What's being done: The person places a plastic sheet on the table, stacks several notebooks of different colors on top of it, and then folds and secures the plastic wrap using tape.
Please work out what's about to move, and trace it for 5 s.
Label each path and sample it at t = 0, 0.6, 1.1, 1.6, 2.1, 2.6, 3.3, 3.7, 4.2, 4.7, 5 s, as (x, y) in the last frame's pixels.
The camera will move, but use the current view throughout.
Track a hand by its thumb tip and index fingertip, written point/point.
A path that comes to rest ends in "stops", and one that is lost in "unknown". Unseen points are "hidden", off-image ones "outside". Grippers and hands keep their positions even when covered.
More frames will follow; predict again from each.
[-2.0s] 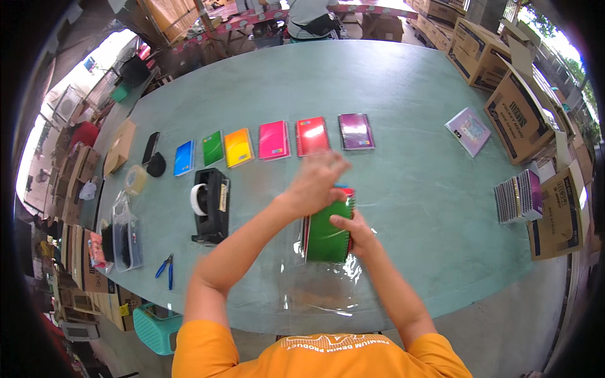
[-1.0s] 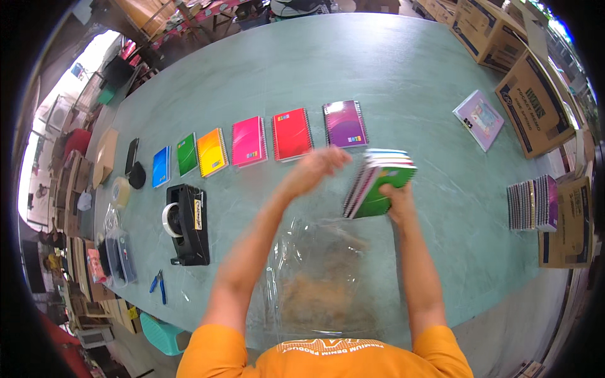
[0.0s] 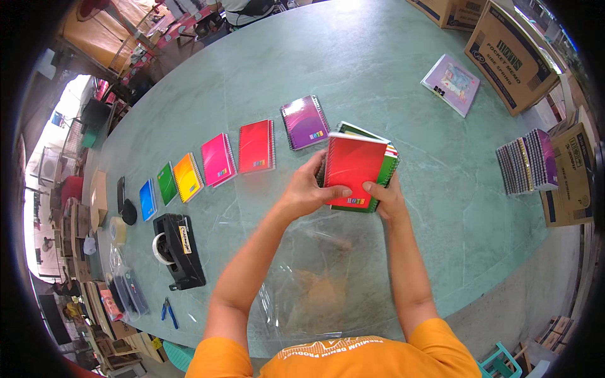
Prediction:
stack of spiral notebooks: (367, 167) (347, 167) (361, 165) (400, 158) (405, 172) (413, 165) (415, 174) (414, 174) (371, 166) (360, 185) (372, 157)
red spiral notebook: (354, 170) (345, 180) (357, 178) hidden hidden hidden hidden hidden (381, 168) (355, 198) (369, 138)
purple spiral notebook: (305, 122) (305, 122) (305, 122) (305, 122) (305, 122) (305, 122) (305, 122) (304, 122) (292, 93) (373, 182) (372, 175)
left hand: (345, 189)/(332, 146) (352, 188)/(330, 154) (351, 190)/(340, 154) (328, 164)/(325, 153) (327, 162)/(319, 153) (326, 162)/(317, 154) (328, 159)/(320, 153) (304, 133)/(277, 127) (278, 103)/(269, 86) (382, 166)/(388, 139) (361, 171)/(343, 116)
right hand: (364, 181)/(369, 150) (334, 191)/(356, 153) (348, 185)/(364, 152) (420, 171)/(383, 147) (420, 162)/(384, 157) (414, 163)/(393, 156) (421, 171)/(394, 162) (422, 170)/(396, 164) (389, 159)/(375, 155) (401, 162)/(367, 158) (390, 167)/(374, 152)

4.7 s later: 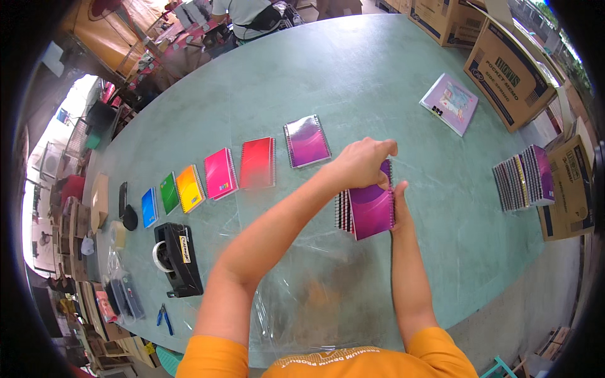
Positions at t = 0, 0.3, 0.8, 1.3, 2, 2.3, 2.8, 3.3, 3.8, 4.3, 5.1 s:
stack of spiral notebooks: (357, 203) (370, 177) (351, 187) (359, 187) (364, 181) (366, 183) (365, 180) (368, 199) (294, 279) (258, 286) (251, 294)
red spiral notebook: (353, 215) (367, 158) hidden hidden hidden hidden hidden hidden hidden hidden hidden
purple spiral notebook: (371, 200) (369, 194) (350, 204) (358, 203) (361, 197) (363, 199) (362, 198) hidden hidden hidden hidden
left hand: (379, 186)/(386, 159) (358, 190)/(343, 136) (346, 209)/(335, 164) (355, 208)/(345, 179) (356, 207)/(346, 177) (359, 205)/(347, 177) (356, 204)/(342, 175) (328, 211)/(336, 194) (259, 295)/(265, 275) (231, 302)/(229, 288) (241, 317)/(223, 302)
right hand: (398, 181)/(366, 177) (387, 186)/(372, 172) (340, 216)/(368, 168) (342, 208)/(374, 170) (348, 202)/(370, 173) (349, 203)/(371, 174) (350, 204)/(366, 173) (392, 192)/(358, 191) (322, 255)/(286, 261) (284, 259)/(250, 264) (279, 267)/(246, 271)

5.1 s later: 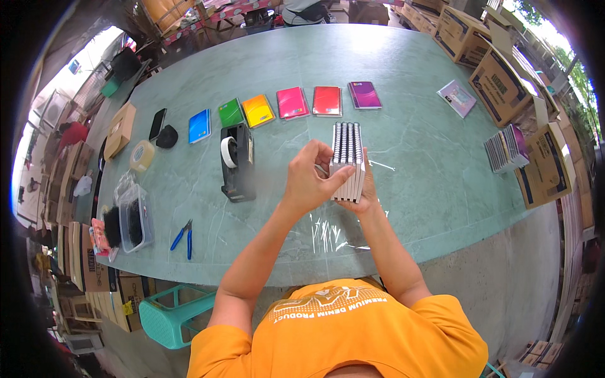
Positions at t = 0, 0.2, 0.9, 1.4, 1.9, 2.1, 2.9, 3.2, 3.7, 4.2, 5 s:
stack of spiral notebooks: (347, 162) (346, 164) (369, 171) (366, 174) (424, 194) (414, 193) (400, 185) (372, 188) (327, 208) (327, 215) (338, 186)
purple spiral notebook: hidden hidden (379, 172) (371, 176) (411, 192) (425, 197) (406, 187) hidden hidden hidden hidden
purple spiral notebook: (365, 94) (365, 94) (365, 94) (365, 94) (365, 94) (366, 100) (391, 85) (372, 184) (325, 222) hidden hidden
left hand: (349, 167)/(329, 159) (353, 168)/(327, 162) (212, 120)/(209, 123) (316, 112)/(313, 106) (362, 99)/(376, 96) (357, 102)/(377, 98) (388, 102)/(387, 90) (359, 182)/(346, 170) (329, 228)/(312, 187) (324, 228)/(312, 188) (340, 202)/(329, 182)
right hand: (365, 149)/(336, 153) (365, 151)/(337, 156) (384, 161)/(371, 159) (377, 165)/(370, 166) (436, 186)/(417, 173) (430, 189)/(416, 183) (412, 174)/(400, 175) (383, 178)/(372, 181) (335, 220)/(333, 184) (314, 233)/(336, 195) (370, 192)/(390, 176)

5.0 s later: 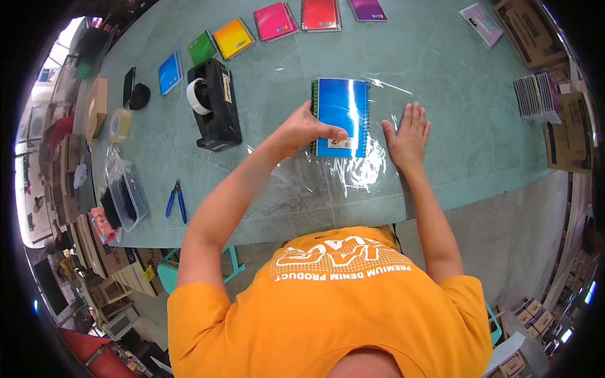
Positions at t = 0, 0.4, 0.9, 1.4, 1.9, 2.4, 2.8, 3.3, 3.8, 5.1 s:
stack of spiral notebooks: (340, 118) (340, 123) (325, 127) (312, 139) (324, 111) (320, 116) (326, 119) (330, 120) (329, 121) (325, 121)
clear plastic sheet: (340, 137) (340, 136) (334, 143) (330, 143) (334, 134) (338, 137) (342, 139) (345, 135) (332, 134) (320, 127)
left hand: (344, 140)/(329, 112) (352, 139)/(332, 117) (334, 141)/(320, 123) (321, 150)/(305, 136) (333, 125)/(318, 110) (331, 130)/(311, 112) (331, 131)/(317, 116) (317, 110)/(293, 103) (311, 100)/(305, 82) (289, 130)/(286, 136)
right hand: (380, 122)/(404, 104) (401, 111)/(405, 109) (396, 143)/(398, 137) (385, 139)/(394, 127) (381, 135)/(393, 129) (397, 129)/(401, 119) (384, 114)/(388, 123) (379, 108)/(390, 121) (315, 123)/(324, 123) (324, 140)/(315, 110)

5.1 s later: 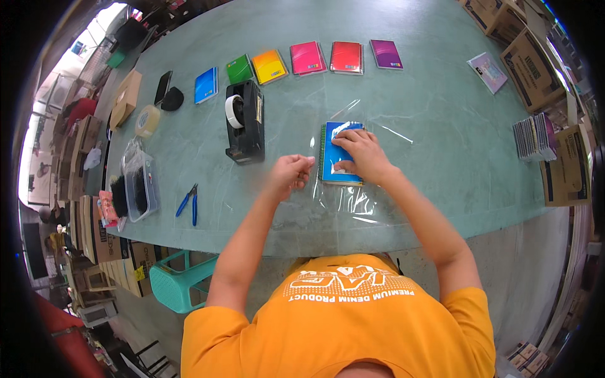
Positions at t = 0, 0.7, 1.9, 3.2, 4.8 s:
stack of spiral notebooks: (342, 153) (345, 156) (351, 154) (350, 156) (347, 170)
clear plastic sheet: (337, 159) (346, 161) (351, 159) (350, 158) (346, 180)
left hand: (309, 157)/(305, 162) (338, 170)/(329, 164) (239, 154)/(241, 159) (355, 177)/(332, 135) (347, 154)/(352, 154)
right hand: (339, 170)/(335, 142) (333, 154)/(322, 123) (351, 159)/(350, 142) (339, 179)/(356, 137) (359, 187)/(355, 175)

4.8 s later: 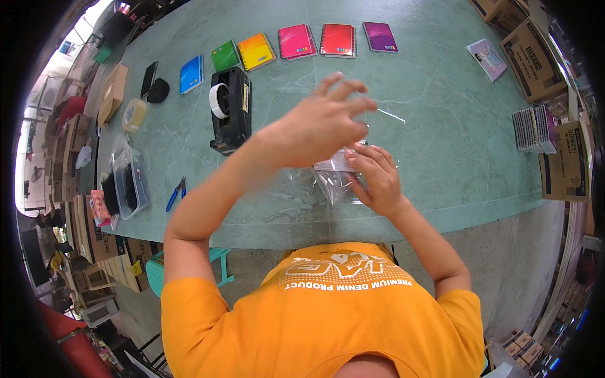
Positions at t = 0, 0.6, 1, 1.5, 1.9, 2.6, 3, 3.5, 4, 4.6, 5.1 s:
clear plastic sheet: (337, 170) (338, 166) (335, 153) (340, 153) (333, 152) (333, 158) (334, 156) (330, 152) (335, 155) (341, 157) (334, 152)
piece of clear tape: hidden hidden hidden hidden hidden (224, 123) (243, 156) (333, 159) hidden hidden hidden
piece of clear tape: hidden hidden hidden hidden hidden hidden hidden hidden (220, 129) (229, 151) (335, 158)
left hand: (338, 142)/(342, 143) (327, 143)/(331, 137) (332, 171)/(328, 145) (327, 161)/(331, 143) (326, 180)/(333, 166) (219, 124)/(224, 138) (239, 153)/(243, 159) (331, 163)/(325, 176) (214, 123)/(217, 135) (227, 148)/(228, 155) (337, 164)/(323, 176)
right hand: (351, 177)/(347, 164) (348, 176)/(342, 166) (343, 175)/(346, 164) (345, 156)/(342, 138) (346, 171)/(339, 147) (353, 167)/(342, 149) (347, 160)/(334, 143) (342, 172)/(334, 140) (333, 145)/(329, 132) (341, 138)/(329, 134) (334, 136)/(321, 135)

